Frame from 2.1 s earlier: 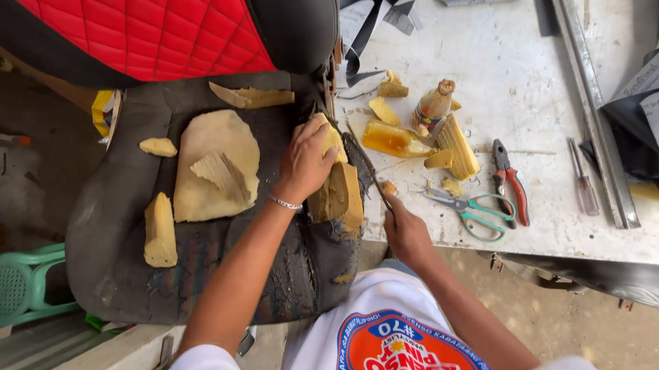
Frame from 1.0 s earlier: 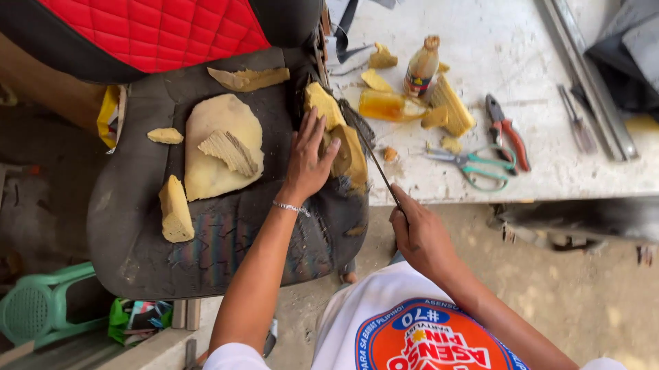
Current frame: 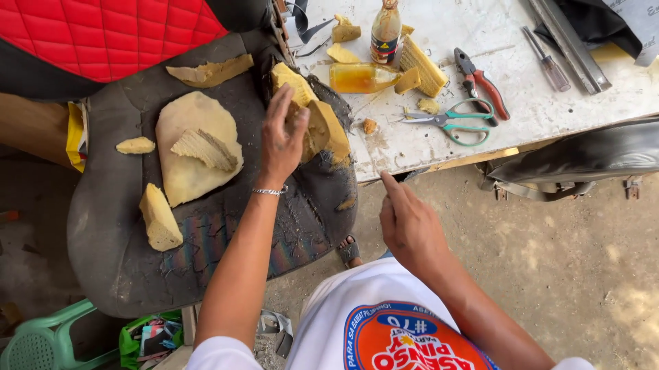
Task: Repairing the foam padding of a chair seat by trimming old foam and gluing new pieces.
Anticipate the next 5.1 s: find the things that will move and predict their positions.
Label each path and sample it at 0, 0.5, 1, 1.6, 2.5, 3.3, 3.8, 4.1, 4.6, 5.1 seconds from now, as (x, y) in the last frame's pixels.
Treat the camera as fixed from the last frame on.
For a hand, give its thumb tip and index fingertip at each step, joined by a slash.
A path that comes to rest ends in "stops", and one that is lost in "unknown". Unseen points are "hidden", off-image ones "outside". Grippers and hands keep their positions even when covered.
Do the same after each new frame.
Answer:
hacksaw blade: (372, 160) (369, 125) (351, 151) (350, 150) (333, 133) (336, 134) (333, 127) (308, 98) (332, 124) (339, 138)
left hand: (306, 112)/(294, 88) (342, 132)/(323, 95) (331, 124)/(313, 96) (311, 117)/(305, 92) (325, 114)/(310, 92) (324, 115)/(313, 94) (321, 115)/(312, 94) (323, 118)/(312, 98) stops
right hand: (391, 202)/(383, 172) (405, 188)/(395, 158) (371, 210)/(362, 172) (383, 211)/(371, 178) (376, 203)/(364, 173) (374, 192)/(358, 163) (375, 181)/(356, 150) (347, 147)/(336, 126) (367, 172)/(352, 146) (383, 198)/(363, 165)

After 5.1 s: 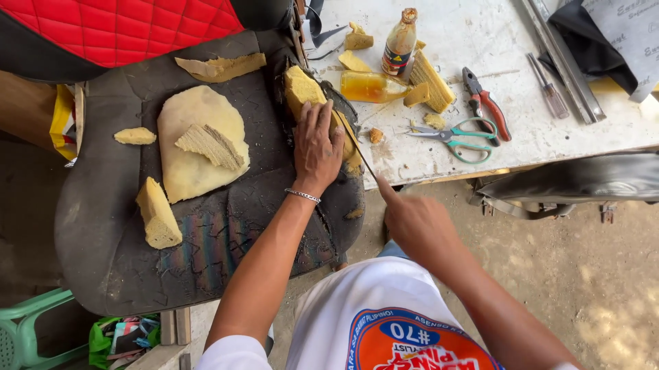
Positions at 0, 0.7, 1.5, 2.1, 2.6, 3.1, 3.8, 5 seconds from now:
hacksaw blade: (356, 147) (331, 108) (341, 122) (359, 153) (363, 163) (358, 144) (356, 144) (362, 176)
left hand: (339, 127)/(331, 101) (338, 128)/(330, 107) (337, 132)/(330, 107) (339, 117)/(338, 101) (349, 122)/(347, 127) (353, 123)/(343, 125) (348, 122)/(348, 125) (350, 119)/(352, 121)
right hand: (396, 210)/(378, 176) (364, 164)/(353, 142) (371, 180)/(354, 152) (383, 186)/(370, 161) (403, 222)/(382, 187) (374, 185)/(363, 163) (372, 190)/(361, 165) (391, 226)/(372, 192)

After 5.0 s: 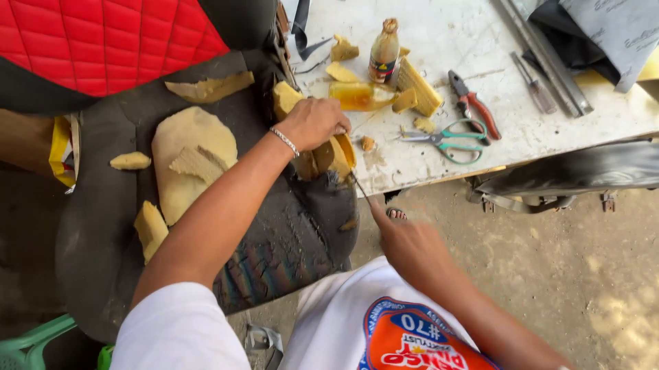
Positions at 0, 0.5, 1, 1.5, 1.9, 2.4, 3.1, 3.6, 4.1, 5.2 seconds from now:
hacksaw blade: (357, 185) (370, 192) (443, 181) (466, 115) (371, 151) (364, 157) (293, 46) (285, 41) (296, 76) (310, 93)
thin glue-stained foam slice: (345, 151) (360, 119) (375, 83) (371, 113) (368, 136) stops
left hand: (343, 128)/(345, 130) (355, 105)/(361, 106) (367, 71)/(366, 79) (417, 120)/(403, 100) (350, 147)/(318, 122) (327, 131)/(305, 127) (326, 130)/(311, 133) (329, 136)/(315, 140) (323, 124)/(301, 119) (324, 116)/(306, 102)
right hand: (390, 232)/(369, 199) (417, 255)/(394, 220) (507, 221)/(480, 197) (542, 150)/(525, 147) (423, 189)/(403, 172) (402, 197)/(389, 178) (308, 120)/(314, 120) (305, 110)/(315, 114) (328, 128)/(321, 119) (344, 133)/(341, 132)

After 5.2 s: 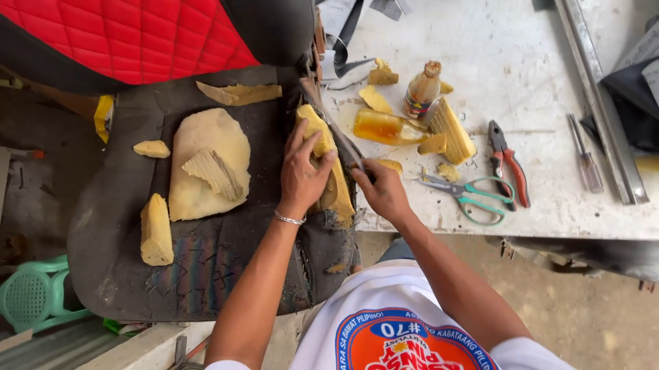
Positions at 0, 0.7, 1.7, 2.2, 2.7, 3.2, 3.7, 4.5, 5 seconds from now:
hacksaw blade: (329, 121) (336, 125) (403, 150) (403, 182) (414, 267) (353, 245) (355, 234) (424, 188) (441, 180)
left hand: (335, 152)/(322, 132) (323, 150)/(320, 137) (326, 233)/(314, 203) (322, 256)/(317, 257) (322, 224)/(315, 217) (315, 227)/(314, 231) (313, 228)/(313, 232) (399, 230)/(398, 225) outside
right hand: (354, 169)/(352, 166) (357, 158)/(354, 145) (406, 201)/(411, 194) (442, 214)/(442, 204) (453, 308)/(448, 300) (414, 270)/(388, 253) (416, 243)/(388, 235) (467, 203)/(459, 193) (415, 258)/(429, 265)

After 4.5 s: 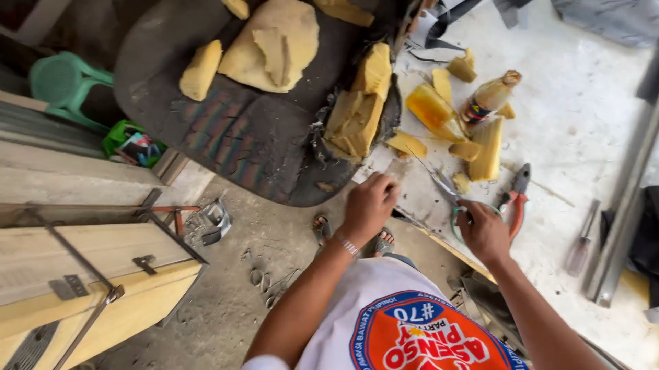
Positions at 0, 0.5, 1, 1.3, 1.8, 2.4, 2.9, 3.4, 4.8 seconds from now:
hacksaw blade: (432, 177) (458, 180) stops
thick yellow foam wedge: (201, 70) (201, 70) (201, 70) (201, 70) (201, 70) (251, 98) (409, 176) (342, 159) (370, 151)
left hand: (393, 186)/(394, 182) (1, 172)/(12, 220) unknown
right hand: (458, 211)/(458, 199) (393, 209)/(399, 222) (218, 154)/(231, 159) (219, 151)/(232, 156) (375, 153)/(375, 162) (385, 172)/(384, 168) (392, 188)/(416, 173) (339, 173)/(342, 150) (385, 164)/(389, 156)

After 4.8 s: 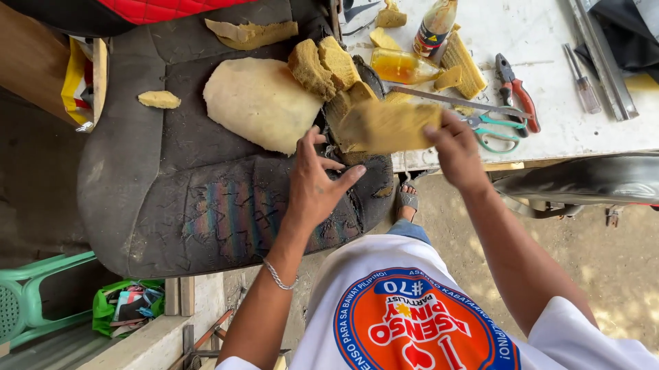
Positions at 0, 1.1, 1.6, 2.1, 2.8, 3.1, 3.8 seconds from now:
thick yellow foam wedge: (393, 126) (375, 147) (377, 148) (380, 143) (385, 144) (386, 143) (251, 179)
left hand: (362, 165)/(315, 129) (366, 162)/(331, 134) (366, 162)/(337, 131) (365, 159)/(336, 131) (385, 157)/(350, 124) (385, 160)/(345, 127) (228, 205)/(229, 193)
right hand: (427, 124)/(421, 117) (395, 147)/(398, 135) (394, 146)/(393, 128) (400, 145)/(393, 134) (430, 139)/(423, 130) (427, 143)/(418, 127) (393, 116)/(384, 106)

